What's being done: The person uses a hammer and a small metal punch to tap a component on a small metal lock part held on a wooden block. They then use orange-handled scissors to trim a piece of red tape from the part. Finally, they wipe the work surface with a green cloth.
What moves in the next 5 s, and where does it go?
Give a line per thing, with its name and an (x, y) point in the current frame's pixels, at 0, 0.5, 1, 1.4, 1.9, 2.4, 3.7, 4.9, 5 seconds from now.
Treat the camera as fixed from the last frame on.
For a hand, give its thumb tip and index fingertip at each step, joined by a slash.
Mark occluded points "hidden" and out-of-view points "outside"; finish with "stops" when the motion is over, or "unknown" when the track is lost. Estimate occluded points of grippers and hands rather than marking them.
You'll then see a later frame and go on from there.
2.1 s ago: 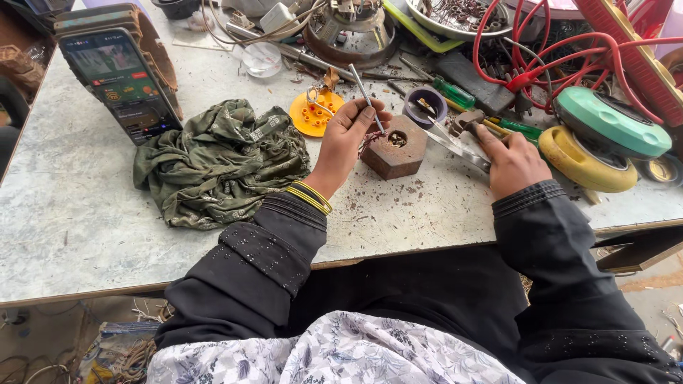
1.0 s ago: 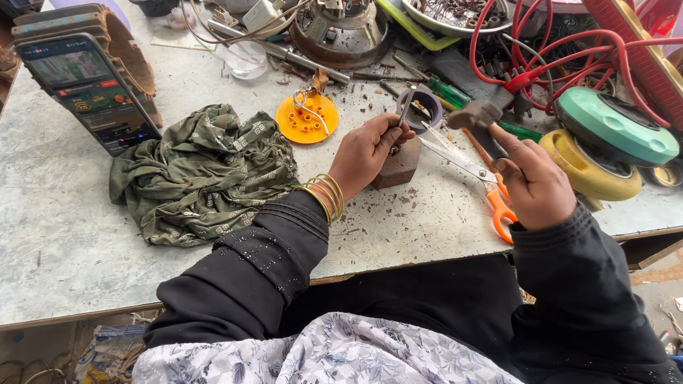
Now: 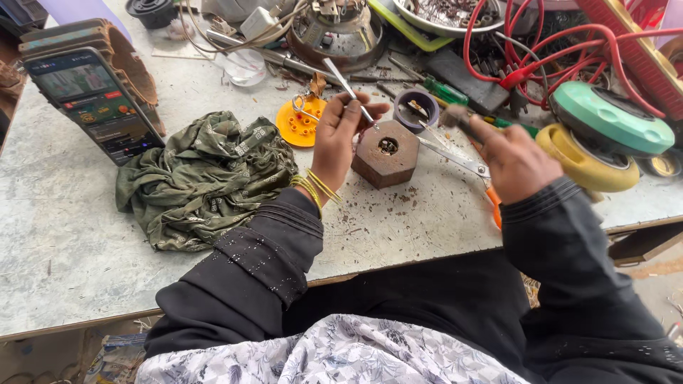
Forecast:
dark-handled hammer: (477, 139) (525, 176) stops
thin metal punch: (349, 91) (357, 108) (391, 110) (393, 117) (395, 114) (432, 88) (387, 120) stops
small maroon plastic part: (363, 124) (359, 153) (376, 159) (375, 161) (378, 154) (354, 130) (348, 152) hidden hidden
left hand: (356, 104)/(367, 100) (351, 111)/(369, 109) (378, 134)/(401, 137) (374, 137)/(393, 132) (377, 143)/(374, 137) (339, 108)/(356, 121) (358, 224)/(368, 220) (390, 186)/(380, 116) (381, 187)/(375, 124)
right hand: (492, 149)/(474, 117) (454, 151)/(452, 120) (397, 87)/(387, 73) (413, 81)/(409, 80) (413, 105)/(404, 100) (457, 71)/(448, 77) (390, 122)/(388, 115) (395, 117)/(390, 114) (395, 117)/(391, 114)

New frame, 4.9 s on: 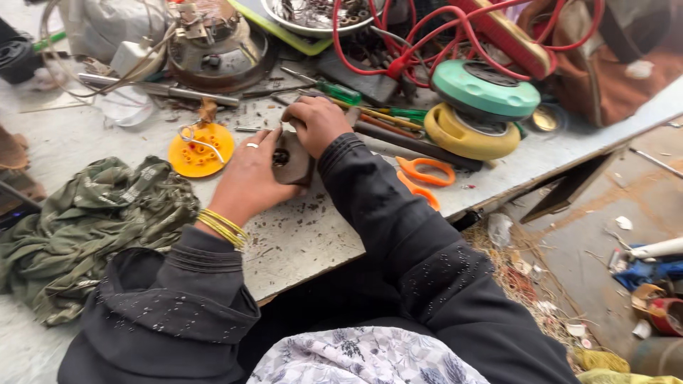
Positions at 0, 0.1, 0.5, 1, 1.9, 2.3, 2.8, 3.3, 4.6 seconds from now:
brown hexagonal block: (288, 160) (282, 162) (279, 160) (273, 165) (278, 164) (276, 165) (273, 152) (263, 131) (263, 131)
green patterned cloth: (94, 229) (94, 229) (94, 229) (94, 229) (94, 229) (94, 229) (94, 229) (94, 229) (266, 175)
left hand: (302, 191)/(274, 125) (292, 195)/(272, 134) (284, 190)/(270, 142) (289, 190)/(261, 136) (292, 175)/(262, 126) (287, 168)/(253, 120) (287, 177)/(246, 110) (152, 192)/(37, 163) (293, 167)/(283, 162)
right hand: (294, 122)/(289, 120) (294, 122)/(290, 120) (300, 121)/(289, 113) (298, 118)/(288, 111) (280, 122)/(273, 93) (286, 121)/(279, 92) (289, 236)/(273, 236) (357, 185)/(351, 176) (384, 260)/(394, 242)

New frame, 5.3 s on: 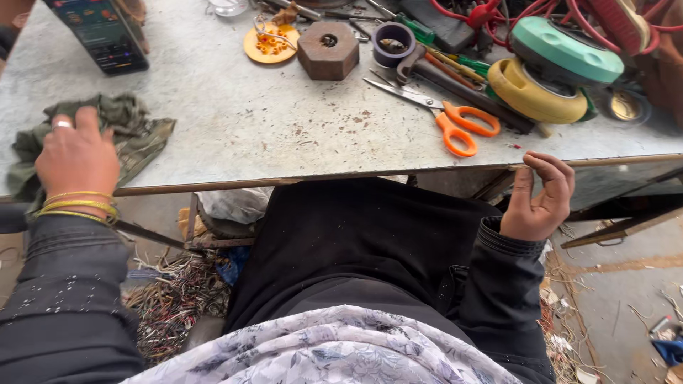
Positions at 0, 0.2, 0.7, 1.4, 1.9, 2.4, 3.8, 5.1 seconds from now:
green patterned cloth: (96, 139) (179, 77) (365, 112) (164, 119) (301, 135) (185, 114) (218, 117) (192, 126)
orange pen: (448, 70) (448, 70) (448, 70) (448, 70) (448, 70) (454, 70) (670, 35) outside
left hand: (112, 134)/(87, 127) (199, 102)/(164, 61) (407, 139)/(400, 104) (187, 113)/(187, 94) (336, 145)/(338, 122) (230, 110)/(189, 87) (223, 116)/(205, 104) (290, 148)/(283, 120)
right hand: (523, 165)/(525, 159) (529, 166)/(534, 162) (526, 166)/(536, 148) (524, 189)/(540, 162) (498, 187)/(508, 167) (469, 96)/(468, 92) (633, 67)/(670, 40) (651, 114)/(664, 105)

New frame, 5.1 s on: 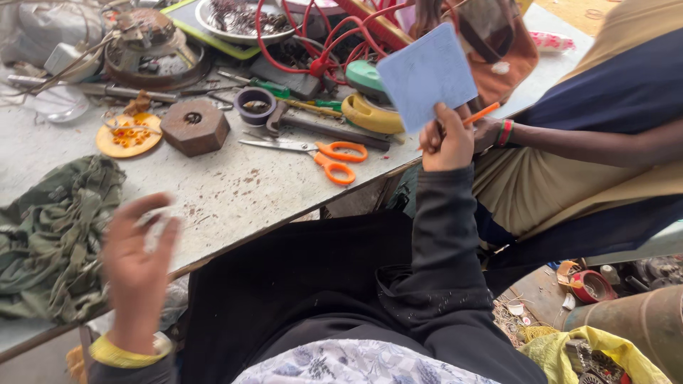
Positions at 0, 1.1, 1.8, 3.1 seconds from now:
orange pen: (479, 114) (266, 203) (277, 182) (278, 148)
light blue paper: (427, 78) (165, 219) (229, 179) (241, 170)
left hand: (177, 223)/(160, 200) (163, 232)/(163, 222) (152, 243)/(133, 221) (213, 171)/(218, 147)
right hand: (441, 109)/(445, 101) (254, 220)/(244, 190) (242, 178)/(245, 157) (264, 167)/(266, 144)

